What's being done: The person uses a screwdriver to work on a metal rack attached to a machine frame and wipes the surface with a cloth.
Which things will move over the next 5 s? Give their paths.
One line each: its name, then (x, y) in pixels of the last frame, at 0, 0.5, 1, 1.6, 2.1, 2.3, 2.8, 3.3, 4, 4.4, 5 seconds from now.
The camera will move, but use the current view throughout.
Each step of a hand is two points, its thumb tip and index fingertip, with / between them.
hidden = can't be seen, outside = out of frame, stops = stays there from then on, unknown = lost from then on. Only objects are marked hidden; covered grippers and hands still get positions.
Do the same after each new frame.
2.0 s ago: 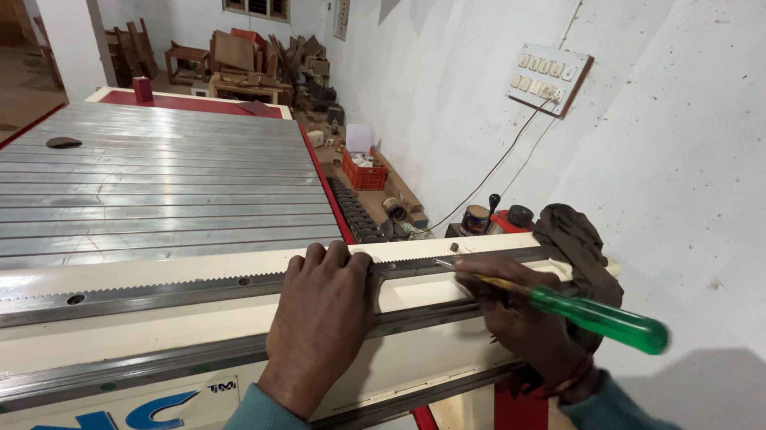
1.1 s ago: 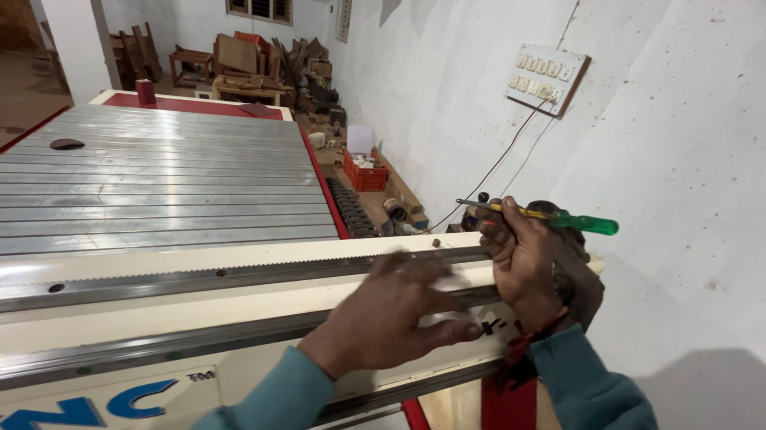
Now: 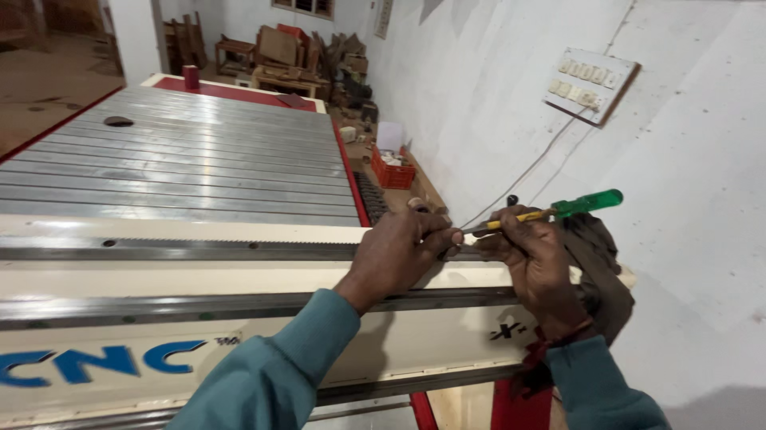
green-handled screwdriver: (545, 214) (563, 206) (420, 183) (350, 158) (313, 154) (404, 162) (476, 173) (471, 166) (226, 146) (230, 143) (201, 130)
left hand: (461, 234)/(449, 243) (263, 229)/(248, 227) (244, 252)/(217, 250) (238, 251)/(216, 250) (232, 255)/(213, 253) (234, 251)/(217, 247) (251, 252)/(228, 254) (234, 251)/(221, 247) (47, 257)/(18, 260) (53, 258)/(21, 262) (60, 256)/(27, 265)
right hand: (515, 217)/(495, 221) (530, 206)/(516, 212) (358, 210)/(354, 212) (296, 199)/(304, 207) (258, 203)/(270, 211) (349, 196)/(353, 206) (418, 209)/(421, 215) (409, 201)/(413, 207) (169, 192)/(180, 195) (179, 195)/(192, 199) (168, 203)/(186, 205)

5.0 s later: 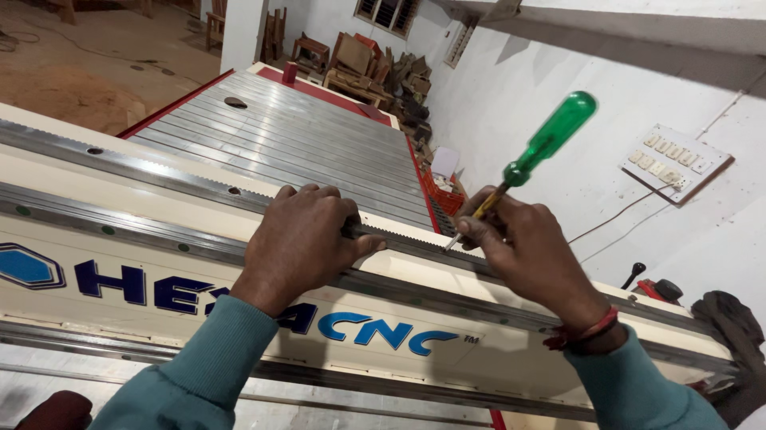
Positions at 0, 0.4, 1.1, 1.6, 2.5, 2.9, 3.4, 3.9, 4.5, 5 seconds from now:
green-handled screwdriver: (516, 176) (544, 177) (469, 172) (461, 161) (468, 186) (472, 187) (497, 194) (504, 193) (421, 158) (404, 153)
left hand: (382, 247)/(344, 246) (372, 250)/(342, 243) (343, 245)/(311, 231) (346, 248)/(314, 238) (347, 246)/(329, 226) (355, 222)/(343, 228) (311, 181)/(303, 189) (203, 184)/(178, 185) (243, 209)/(212, 192) (232, 205)/(202, 188)
right hand: (466, 225)/(467, 227) (472, 201)/(464, 206) (404, 199)/(400, 202) (402, 194)/(397, 197) (421, 191)/(407, 196) (434, 189)/(419, 194) (454, 198)/(439, 204) (449, 198)/(436, 199) (354, 179)/(353, 184) (330, 183)/(332, 182)

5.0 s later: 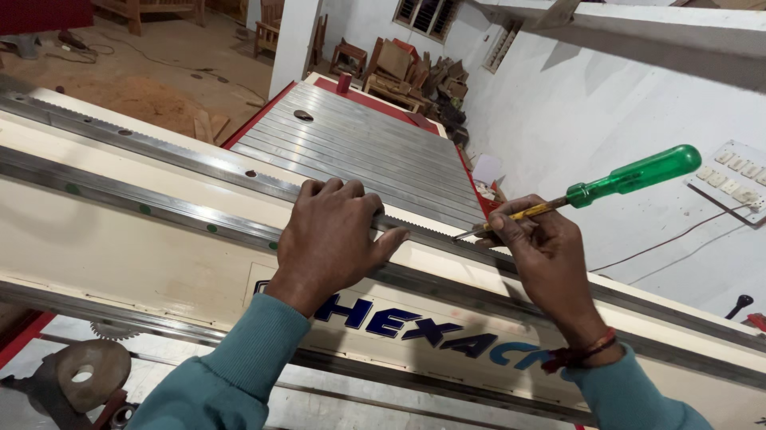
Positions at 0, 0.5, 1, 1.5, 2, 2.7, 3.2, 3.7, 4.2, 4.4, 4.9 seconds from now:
green-handled screwdriver: (574, 197) (546, 156) (582, 184) (506, 169) (492, 147) (494, 151) (439, 157) (536, 181) (529, 192) (515, 188) (442, 148)
left hand: (403, 235)/(368, 218) (403, 236)/(368, 223) (366, 225)/(324, 208) (362, 224)/(321, 205) (363, 224)/(323, 206) (365, 228)/(325, 210) (374, 228)/(331, 210) (398, 231)/(380, 204) (396, 212)/(380, 222) (352, 184)/(348, 197) (289, 173)/(273, 177)
right hand: (496, 219)/(491, 217) (490, 199)/(484, 210) (510, 198)/(498, 195) (439, 196)/(430, 194) (434, 182)/(425, 187) (436, 184)/(430, 186) (410, 204)/(407, 201) (474, 192)/(466, 193) (474, 196)/(460, 195) (468, 189)/(452, 191) (380, 162)/(373, 167)

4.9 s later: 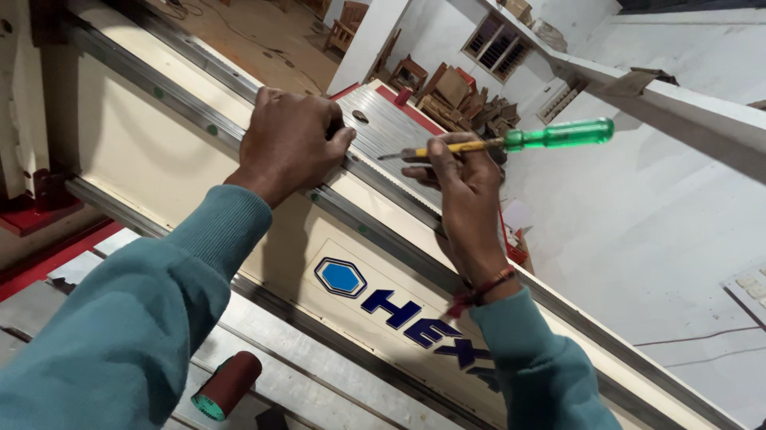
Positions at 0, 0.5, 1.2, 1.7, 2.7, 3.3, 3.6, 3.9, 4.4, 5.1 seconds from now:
green-handled screwdriver: (498, 143) (472, 125) (451, 87) (518, 141) (547, 169) (618, 228) (612, 230) (607, 214) (580, 180) (571, 183)
left hand: (351, 135)/(336, 135) (353, 138)/(338, 134) (363, 137)/(344, 145) (375, 148)/(354, 147) (404, 176)/(402, 161) (475, 241)/(458, 226) (472, 240)/(453, 222) stops
right hand: (439, 142)/(430, 146) (406, 135)/(401, 135) (387, 124)/(384, 130) (457, 145)/(444, 149) (498, 174)/(485, 177) (548, 225)/(541, 225) (547, 225)/(541, 226) (538, 218)/(534, 219) (510, 210)/(515, 211) (516, 206)/(506, 206)

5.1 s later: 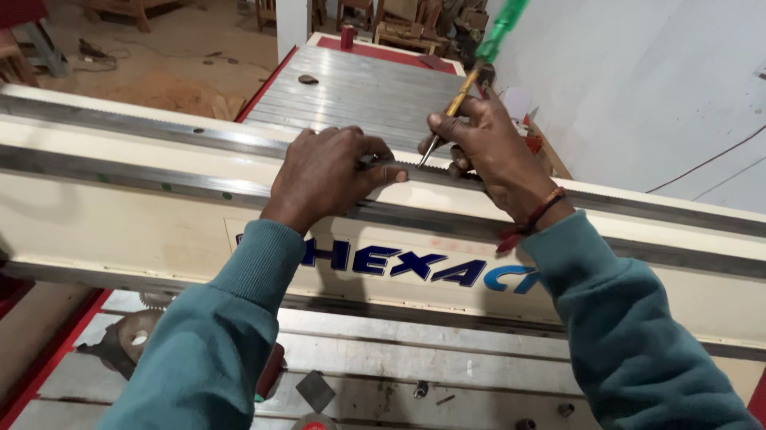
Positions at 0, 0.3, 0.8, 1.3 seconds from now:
green-handled screwdriver: (480, 66) (420, 56) (537, 133) (509, 103)
right hand: (432, 120)/(429, 123) (400, 139)/(414, 137) (441, 157)/(438, 151) (437, 137)/(432, 148)

